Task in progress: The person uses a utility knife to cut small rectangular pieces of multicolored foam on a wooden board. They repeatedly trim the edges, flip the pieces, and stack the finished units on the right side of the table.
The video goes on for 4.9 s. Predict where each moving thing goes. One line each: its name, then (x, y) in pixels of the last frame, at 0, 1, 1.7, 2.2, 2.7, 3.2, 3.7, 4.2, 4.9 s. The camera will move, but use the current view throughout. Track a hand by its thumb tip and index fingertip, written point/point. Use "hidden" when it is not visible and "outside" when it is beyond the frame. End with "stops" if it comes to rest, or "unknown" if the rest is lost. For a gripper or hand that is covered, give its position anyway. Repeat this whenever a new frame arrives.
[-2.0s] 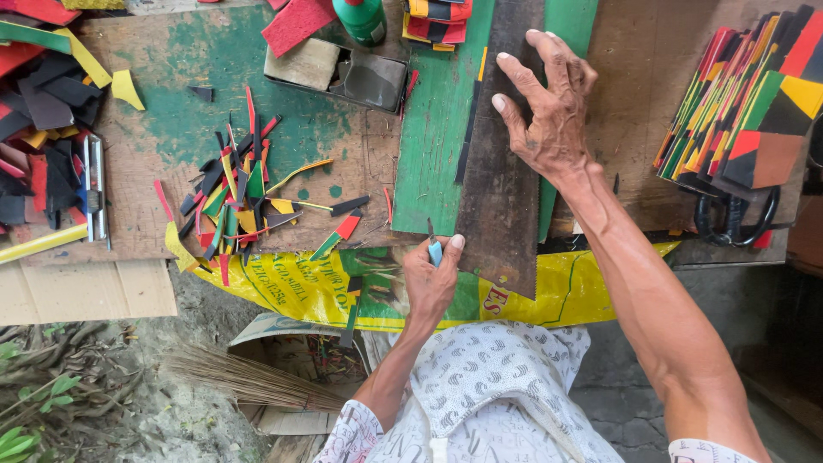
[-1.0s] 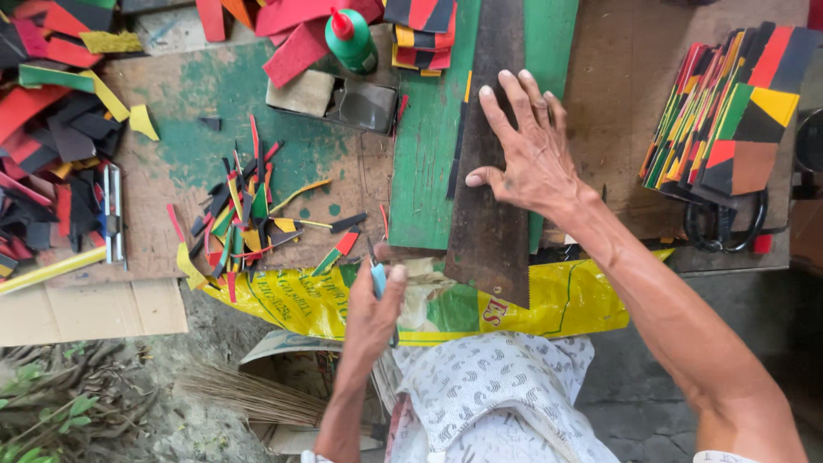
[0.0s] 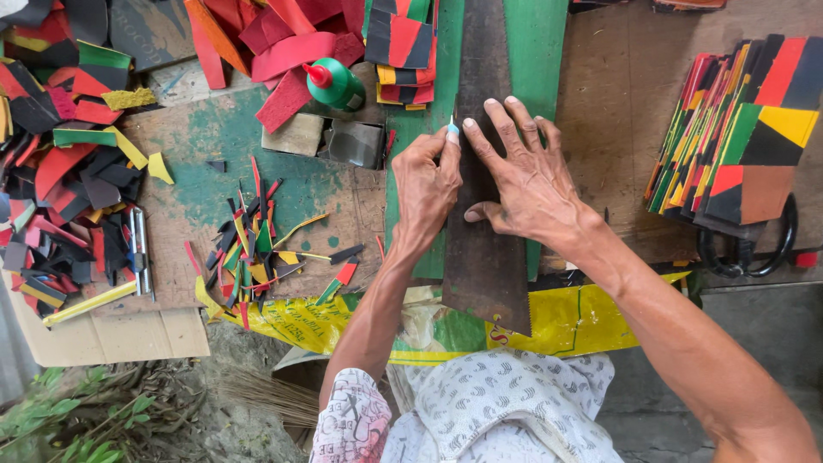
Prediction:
blue utility knife: (453, 132) (451, 158) (451, 201) (446, 262) (451, 131) (451, 131) (452, 163) (452, 200) (417, 260)
left hand: (455, 132)/(454, 131) (456, 163)/(453, 168) (453, 210)/(451, 213) (448, 274)/(449, 265) (454, 134)/(456, 136) (453, 136)/(451, 136) (453, 165)/(451, 174) (455, 203)/(455, 212) (420, 269)/(426, 268)

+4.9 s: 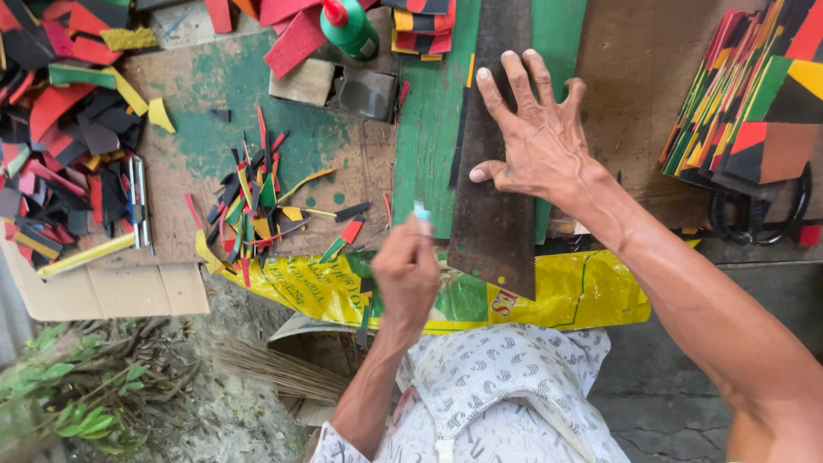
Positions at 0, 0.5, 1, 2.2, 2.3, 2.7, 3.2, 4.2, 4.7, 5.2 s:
blue utility knife: (422, 216) (464, 81) (466, 86) (459, 157) (457, 172) (438, 178) (444, 166) (459, 95) (467, 88) (466, 86)
left hand: (424, 225)/(430, 224) (468, 81)/(468, 80) (469, 85)/(467, 97) (459, 173)/(459, 177) (457, 188)/(463, 179) (455, 183)/(442, 179) (457, 169)/(444, 168) (463, 101)/(468, 90) (468, 91)/(474, 111) (466, 88)/(466, 101)
right hand: (475, 178)/(485, 72) (481, 171)/(483, 74) (482, 165)/(480, 74) (484, 169)/(481, 78) (485, 166)/(483, 72) (485, 167)/(483, 74) (485, 165)/(484, 71) (488, 154)/(481, 69) stops

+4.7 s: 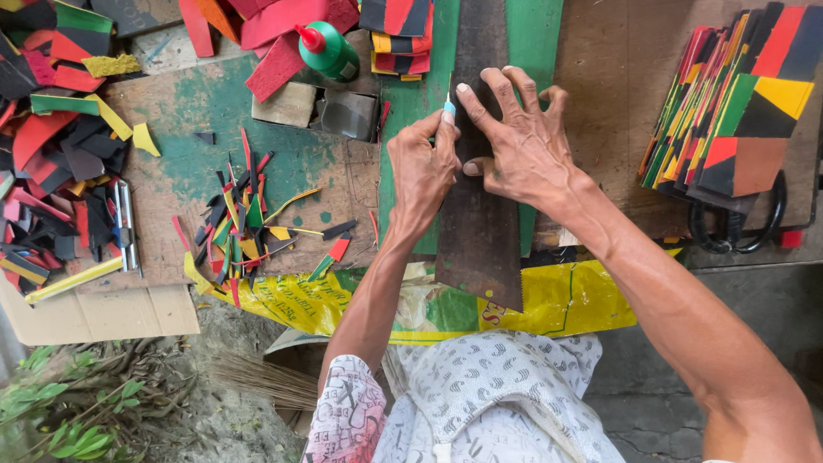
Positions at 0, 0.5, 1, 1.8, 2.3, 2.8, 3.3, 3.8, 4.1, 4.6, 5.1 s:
blue utility knife: (449, 109) (448, 106) (451, 132) (437, 131) (445, 130) (448, 126) (449, 140) (423, 173) (435, 154) (354, 270) (352, 251)
dark metal saw blade: (481, 152) (481, 152) (481, 152) (481, 152) (481, 152) (481, 152) (481, 152) (481, 152) (481, 152) (481, 152) (420, 162)
left hand: (450, 113)/(457, 131) (448, 109)/(449, 121) (452, 154)/(449, 160) (450, 130)/(441, 130) (448, 139)/(449, 125) (449, 137)/(448, 139) (450, 158)/(449, 161) (441, 177)/(430, 176) (450, 166)/(437, 178) (372, 260)/(375, 264) (370, 248)/(381, 247)
right hand: (470, 174)/(464, 92) (474, 176)/(462, 95) (476, 176)/(466, 95) (473, 168)/(467, 87) (473, 169)/(464, 88) (474, 170)/(464, 89) (474, 168)/(466, 86) (474, 167)/(466, 89) (474, 166)/(467, 87) (468, 163)/(472, 91) (511, 127)/(528, 52)

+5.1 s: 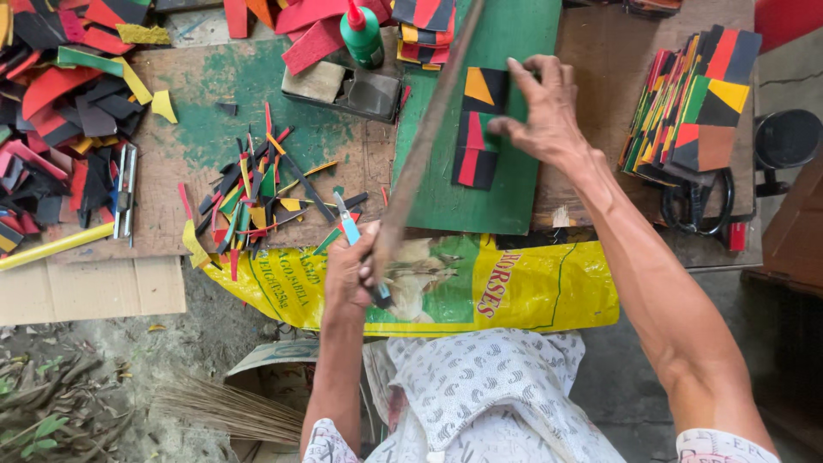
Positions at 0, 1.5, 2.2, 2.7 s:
blue utility knife: (351, 231) (367, 230) (354, 112) (361, 113)
dark metal saw blade: (424, 141) (462, 128) stops
multicolored foam rectangle: (480, 129) (731, 98) stops
left hand: (369, 228)/(378, 229) (376, 228)/(375, 233) (346, 120)/(344, 115) (356, 126)/(354, 124)
right hand: (496, 125)/(511, 63) (694, 60)/outside (450, 1)/outside (438, 20)/outside

